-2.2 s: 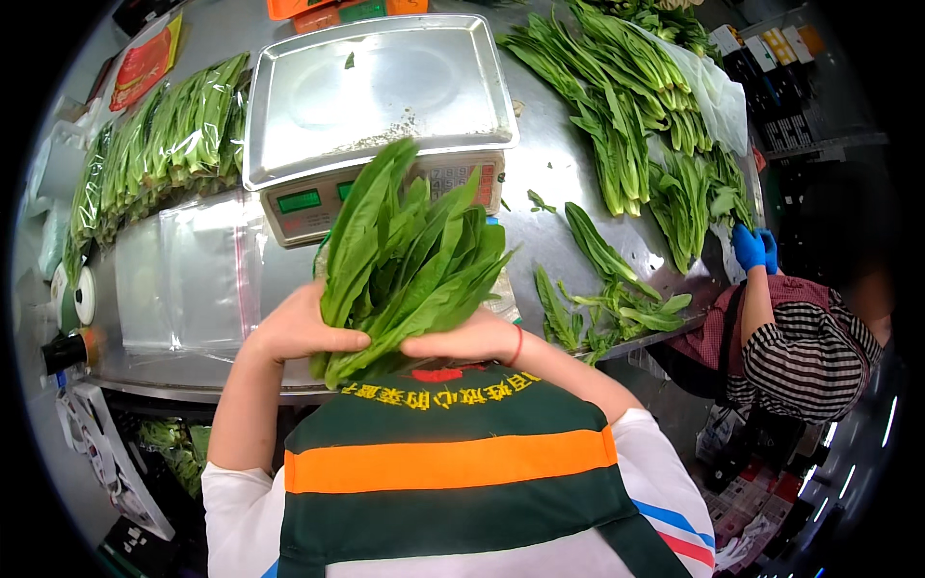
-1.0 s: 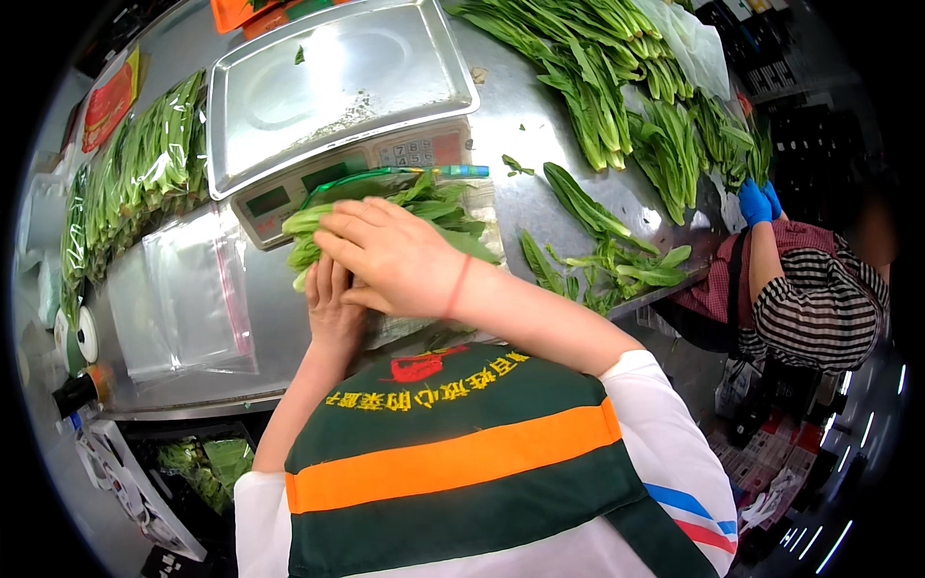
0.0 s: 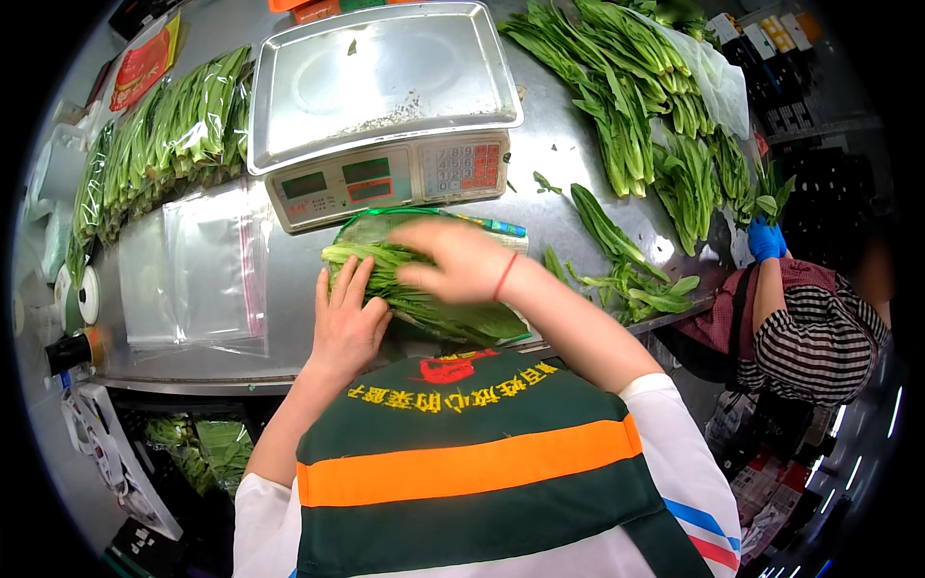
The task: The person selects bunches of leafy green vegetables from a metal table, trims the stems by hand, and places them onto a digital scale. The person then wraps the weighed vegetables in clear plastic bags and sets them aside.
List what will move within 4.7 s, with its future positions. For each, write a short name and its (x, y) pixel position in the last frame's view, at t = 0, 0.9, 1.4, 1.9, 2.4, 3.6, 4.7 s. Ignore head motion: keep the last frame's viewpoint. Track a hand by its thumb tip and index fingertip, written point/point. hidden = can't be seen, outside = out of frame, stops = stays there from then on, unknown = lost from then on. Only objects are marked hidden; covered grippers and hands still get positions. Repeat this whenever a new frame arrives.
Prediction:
bunch of leafy greens: (412, 286) (382, 282) (378, 280) (386, 274) (343, 279) (324, 264) (318, 295)
woven sack sheet with green edge: (448, 296) (397, 290) (386, 283) (398, 291) (362, 290) (337, 292) (341, 288)
clear plastic bag: (214, 267) (214, 267) (217, 270) (208, 282) (216, 295) (309, 256) (342, 287)
left hand: (386, 312)/(374, 310) (223, 274)/(220, 272) (235, 270)/(223, 274) (224, 268)/(226, 269) (279, 281)/(278, 272) (363, 308)/(358, 299) (468, 326)/(474, 311)
right hand: (407, 282)/(396, 241) (415, 314)/(407, 254) (416, 312)/(406, 250) (423, 306)/(410, 247) (390, 302)/(364, 253) (361, 289)/(347, 216) (358, 310)/(326, 286)

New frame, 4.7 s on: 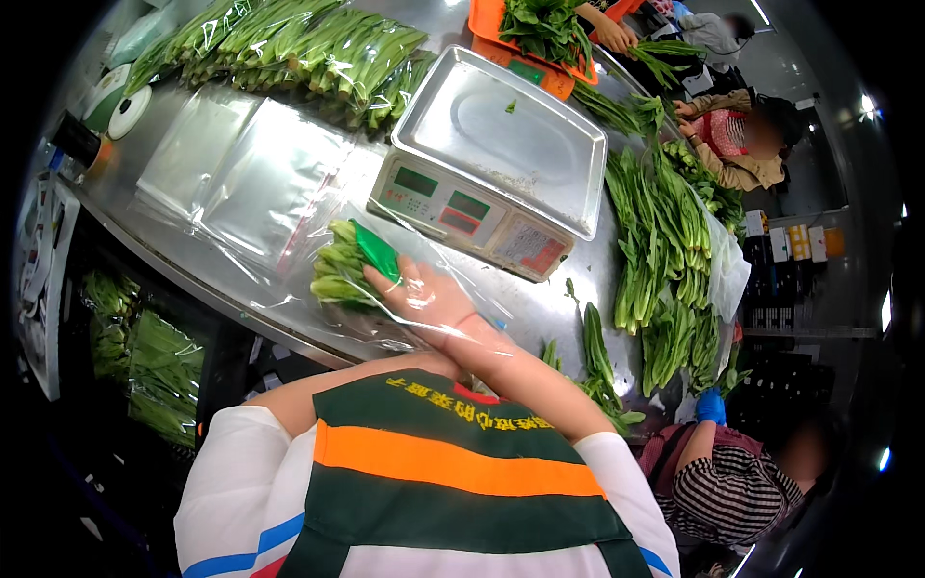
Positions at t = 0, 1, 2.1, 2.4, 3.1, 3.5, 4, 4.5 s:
bunch of leafy greens: (369, 275) (534, 272) (567, 268) (605, 183) (703, 273) (665, 102) (538, 169) (538, 174)
woven sack sheet with green edge: (397, 282) (529, 321) (618, 266) stops
clear plastic bag: (397, 282) (525, 286) (564, 277) (607, 171) (688, 265) (682, 103) (529, 184) (531, 192)
left hand: (465, 372)/(474, 363) (514, 362)/(520, 380) (511, 191)/(532, 242) (560, 26)/(595, 54) (611, 195)/(646, 228) (670, 4)/(697, 42) (440, 290)/(446, 297) (429, 291)/(438, 301)
right hand: (394, 308)/(380, 272) (572, 295)/(577, 317) (596, 314)/(614, 290) (698, 155)/(707, 168) (762, 279)/(772, 287) (794, 197)/(803, 205) (589, 205)/(608, 166) (482, 267)/(481, 262)

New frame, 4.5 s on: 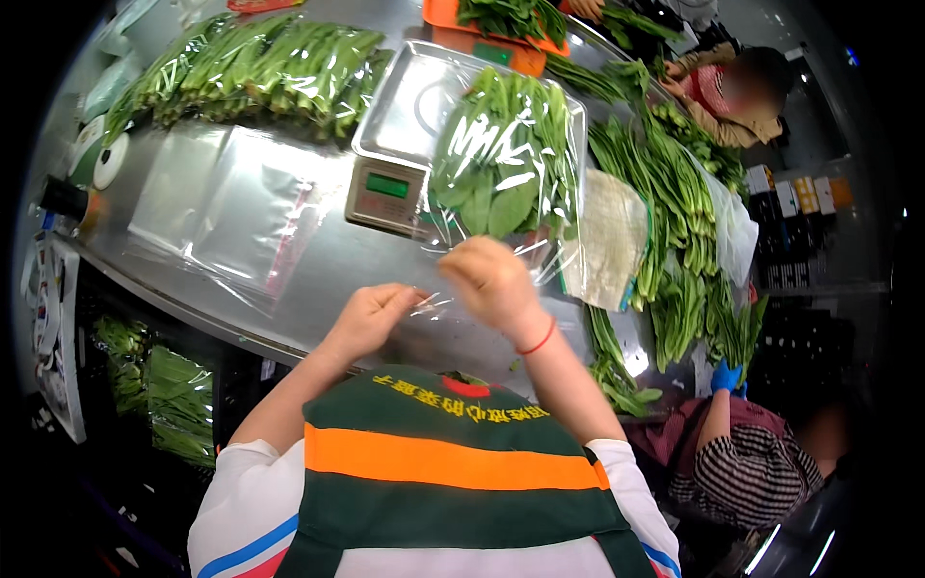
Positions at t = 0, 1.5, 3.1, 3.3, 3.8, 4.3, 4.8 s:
bunch of leafy greens: (503, 156) (487, 173) (155, 259) (114, 365) hidden hidden hidden
woven sack sheet with green edge: (607, 240) (607, 240) (593, 250) (604, 240) (626, 215) (402, 293) (391, 288)
clear plastic bag: (499, 176) (485, 177) (155, 259) (114, 365) hidden hidden hidden
left hand: (411, 293)/(423, 301) (393, 203)/(393, 215) (150, 328)/(167, 277) (113, 402)/(115, 388) (284, 190)/(297, 170) (408, 339)/(433, 306) (392, 337)/(418, 308)
right hand: (458, 262)/(455, 257) (565, 238)/(547, 256) (569, 206)/(559, 185) (567, 267)/(591, 244) (578, 265)/(585, 252) (626, 274)/(653, 272) (631, 287)/(648, 281)

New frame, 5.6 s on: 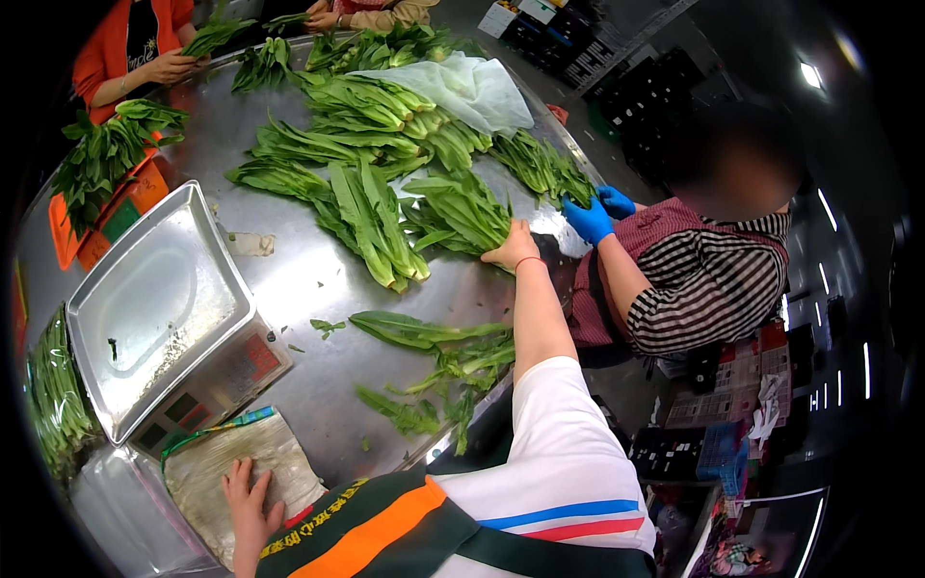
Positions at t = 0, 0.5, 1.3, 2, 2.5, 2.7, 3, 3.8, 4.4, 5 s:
woven sack sheet with green edge: (243, 480) (245, 473) (240, 466) (230, 497) stops
bunch of leafy greens: (462, 212) (460, 214) (457, 222) (200, 407) (278, 462) (218, 418) (224, 420) (216, 422) (196, 441) (204, 435)
left hand: (278, 510)/(266, 478) (278, 503)/(266, 472) (276, 496)/(265, 465) (275, 474)/(259, 430) (273, 465)/(232, 429) (270, 472)/(243, 433) (242, 493)/(231, 447) (290, 492)/(253, 445) (235, 486)/(242, 444) (263, 491)/(239, 451)
right hand: (483, 260)/(513, 220) (483, 261)/(507, 223) (473, 268)/(492, 250) (296, 473)/(252, 389) (314, 471)/(289, 434) (291, 466)/(264, 432) (304, 462)/(268, 428) (287, 474)/(260, 417) (272, 508)/(246, 456) (277, 500)/(243, 436)

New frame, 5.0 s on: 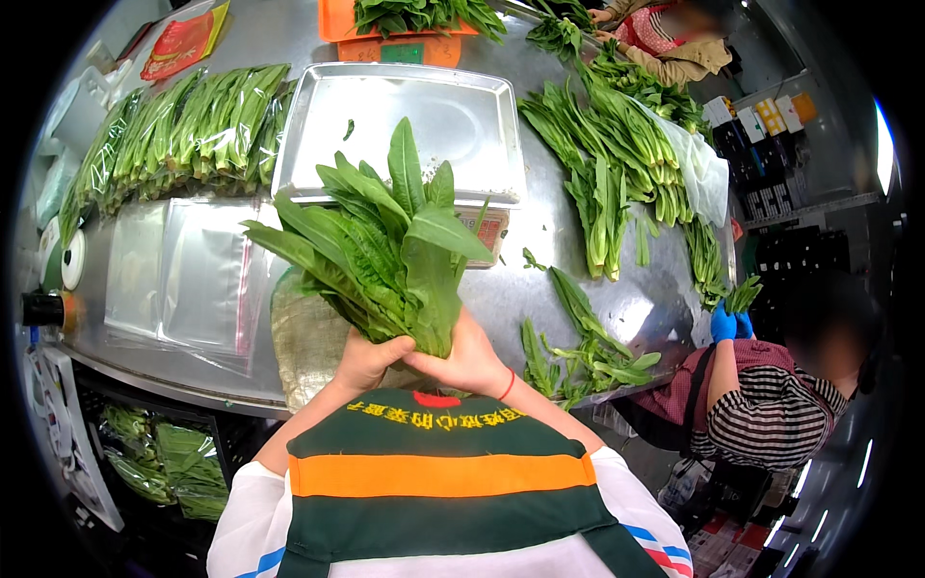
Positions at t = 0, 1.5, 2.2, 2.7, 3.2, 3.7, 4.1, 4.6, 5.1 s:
bunch of leafy greens: (390, 260) (424, 105) (406, 104) (399, 112) stops
small head of leafy greens: hidden hidden hidden (602, 208) (602, 208) (602, 208) (608, 199) (635, 223) (453, 200)
loose green leafy sprig: hidden (509, 93) (585, 257) (545, 260) (548, 314) stops
left hand: (408, 341)/(399, 297) (446, 171)/(447, 131) (408, 160)/(393, 117) (437, 362)/(451, 326) (452, 359)/(468, 324) (456, 360)/(471, 325) (454, 358)/(470, 325) (451, 360)/(466, 326) (471, 288)/(470, 257)
right hand: (409, 357)/(425, 287) (460, 154)/(467, 160) (478, 236)/(466, 230) (518, 279)/(526, 253) (595, 263)/(608, 256) (577, 247)/(591, 232) (598, 231)/(615, 216) (627, 260)/(630, 254) (475, 307)/(480, 288)

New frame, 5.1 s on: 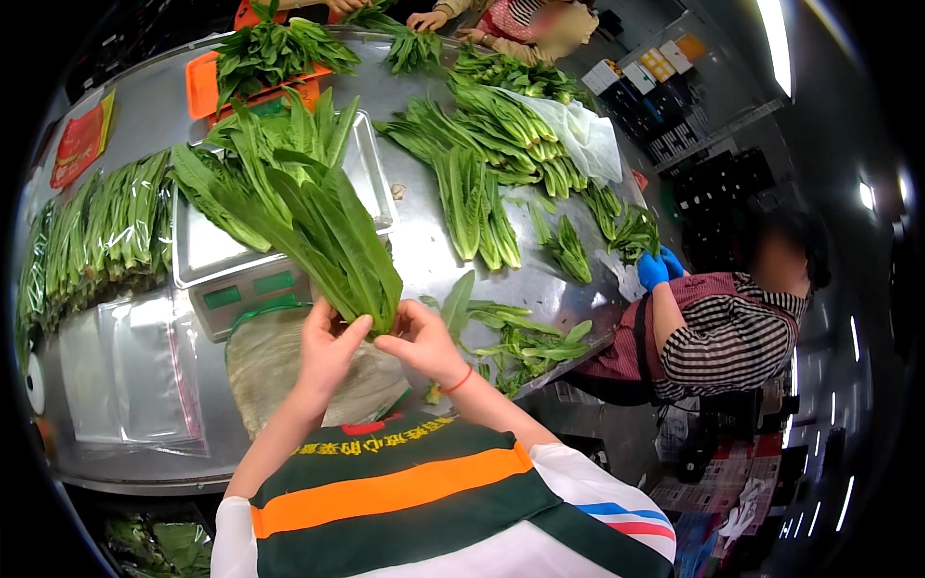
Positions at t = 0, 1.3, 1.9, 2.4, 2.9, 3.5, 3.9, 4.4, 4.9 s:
small head of leafy greens: (330, 243) (353, 261) (363, 282) (367, 289) (324, 272) (301, 282) (318, 282) (318, 289) (318, 290)
left hand: (368, 319)/(361, 290) (358, 326)/(355, 308) (372, 338)/(367, 319) (371, 334)/(367, 314) (355, 324)/(343, 296) (366, 336)/(351, 298) (360, 331)/(340, 296) (351, 326)/(341, 294) (361, 336)/(349, 296)
right hand: (380, 336)/(380, 316) (386, 328)/(386, 318) (396, 307)/(393, 290) (420, 295)/(403, 304) (393, 314)/(402, 317) (382, 330)/(381, 316) (386, 332)/(384, 315) (410, 307)/(405, 293) (410, 313)/(405, 294)

